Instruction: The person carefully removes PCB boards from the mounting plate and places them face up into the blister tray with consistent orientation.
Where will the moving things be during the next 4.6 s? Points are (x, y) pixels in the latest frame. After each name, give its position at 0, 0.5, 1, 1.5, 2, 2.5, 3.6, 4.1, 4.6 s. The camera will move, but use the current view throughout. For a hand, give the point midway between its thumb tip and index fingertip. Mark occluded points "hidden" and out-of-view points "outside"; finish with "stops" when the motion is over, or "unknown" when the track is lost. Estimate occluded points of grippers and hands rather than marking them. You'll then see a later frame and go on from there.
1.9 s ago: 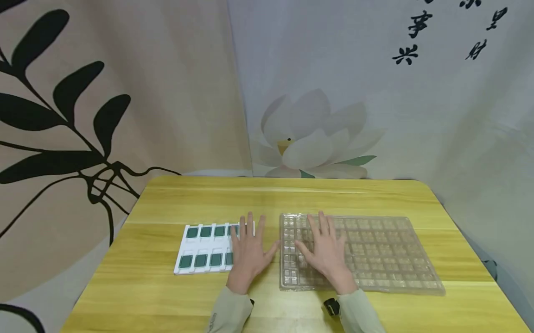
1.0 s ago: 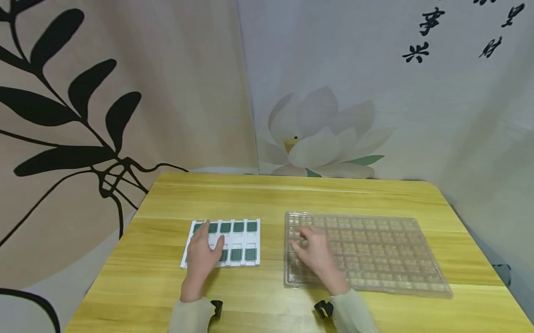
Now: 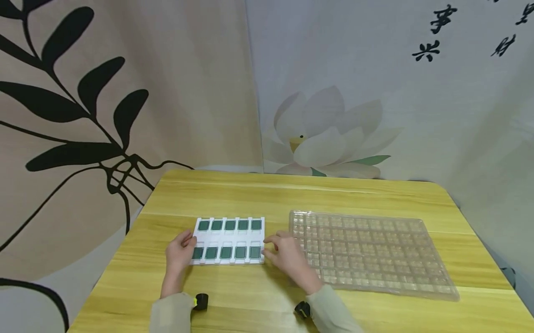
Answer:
small green square PCB: (255, 252) (255, 252) (255, 252) (255, 252) (255, 252) (258, 249) (293, 219) (299, 215) (298, 216)
right hand: (259, 247) (250, 250) (250, 252) (250, 254) (251, 254) (253, 251) (288, 220) (293, 217) (292, 216)

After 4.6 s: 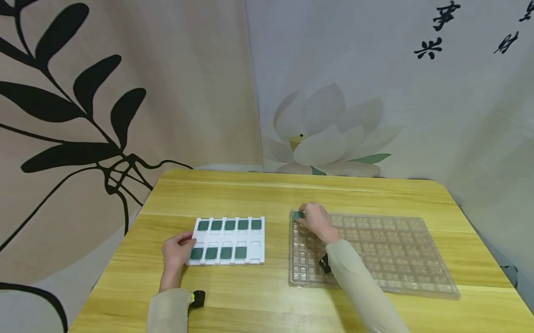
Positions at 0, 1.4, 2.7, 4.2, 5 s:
right hand: (293, 216) (290, 220) (283, 220) (239, 250) (238, 253)

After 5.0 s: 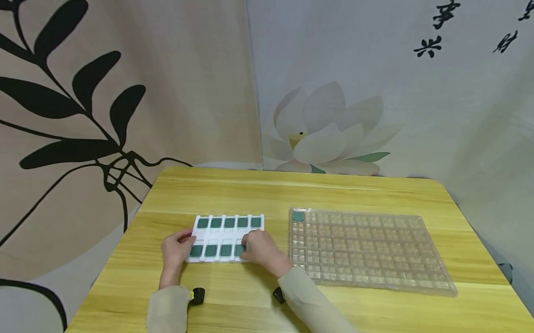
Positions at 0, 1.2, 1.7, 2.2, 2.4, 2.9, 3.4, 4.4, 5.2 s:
small green square PCB: (240, 250) (243, 247) (251, 241) (265, 234) (270, 231) (287, 222) (302, 218) (312, 215) (310, 215)
right hand: (238, 251) (241, 249) (248, 242) (260, 236) (266, 232) (283, 225) (297, 218) (307, 216) (302, 216)

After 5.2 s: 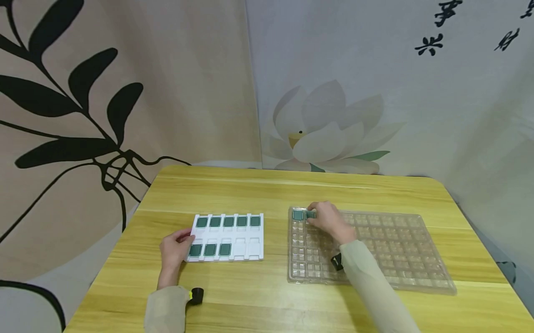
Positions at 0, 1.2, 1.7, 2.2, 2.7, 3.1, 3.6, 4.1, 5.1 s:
small green square PCB: (224, 249) (224, 249) (224, 249) (224, 249) (224, 249) (226, 249) (226, 248) (228, 245) (257, 230)
right hand: (302, 215) (264, 226) (245, 234) (231, 242) (224, 249) (223, 249) (223, 250) (226, 245) (251, 232)

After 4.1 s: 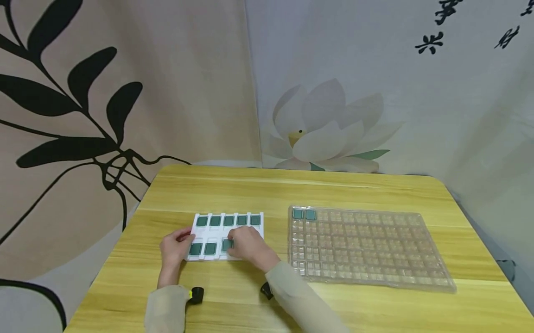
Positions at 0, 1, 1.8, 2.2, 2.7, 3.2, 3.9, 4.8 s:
small green square PCB: (228, 244) (257, 229) (282, 220) (292, 217) (303, 216) (314, 215) (322, 214) (324, 214)
right hand: (226, 244) (251, 231) (277, 221) (288, 219) (299, 217) (309, 216) (317, 214) (314, 214)

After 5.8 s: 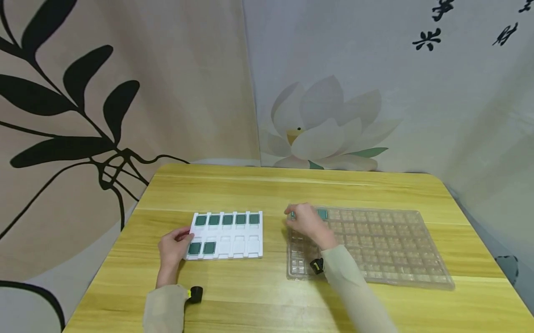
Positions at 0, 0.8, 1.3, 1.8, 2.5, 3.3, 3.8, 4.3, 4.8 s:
small green square PCB: (209, 247) (209, 247) (209, 247) (209, 247) (209, 247) (210, 247) (211, 243) (231, 230) (245, 225)
right hand: (280, 217) (252, 227) (239, 235) (224, 243) (208, 248) (207, 251) (208, 244) (226, 231) (240, 226)

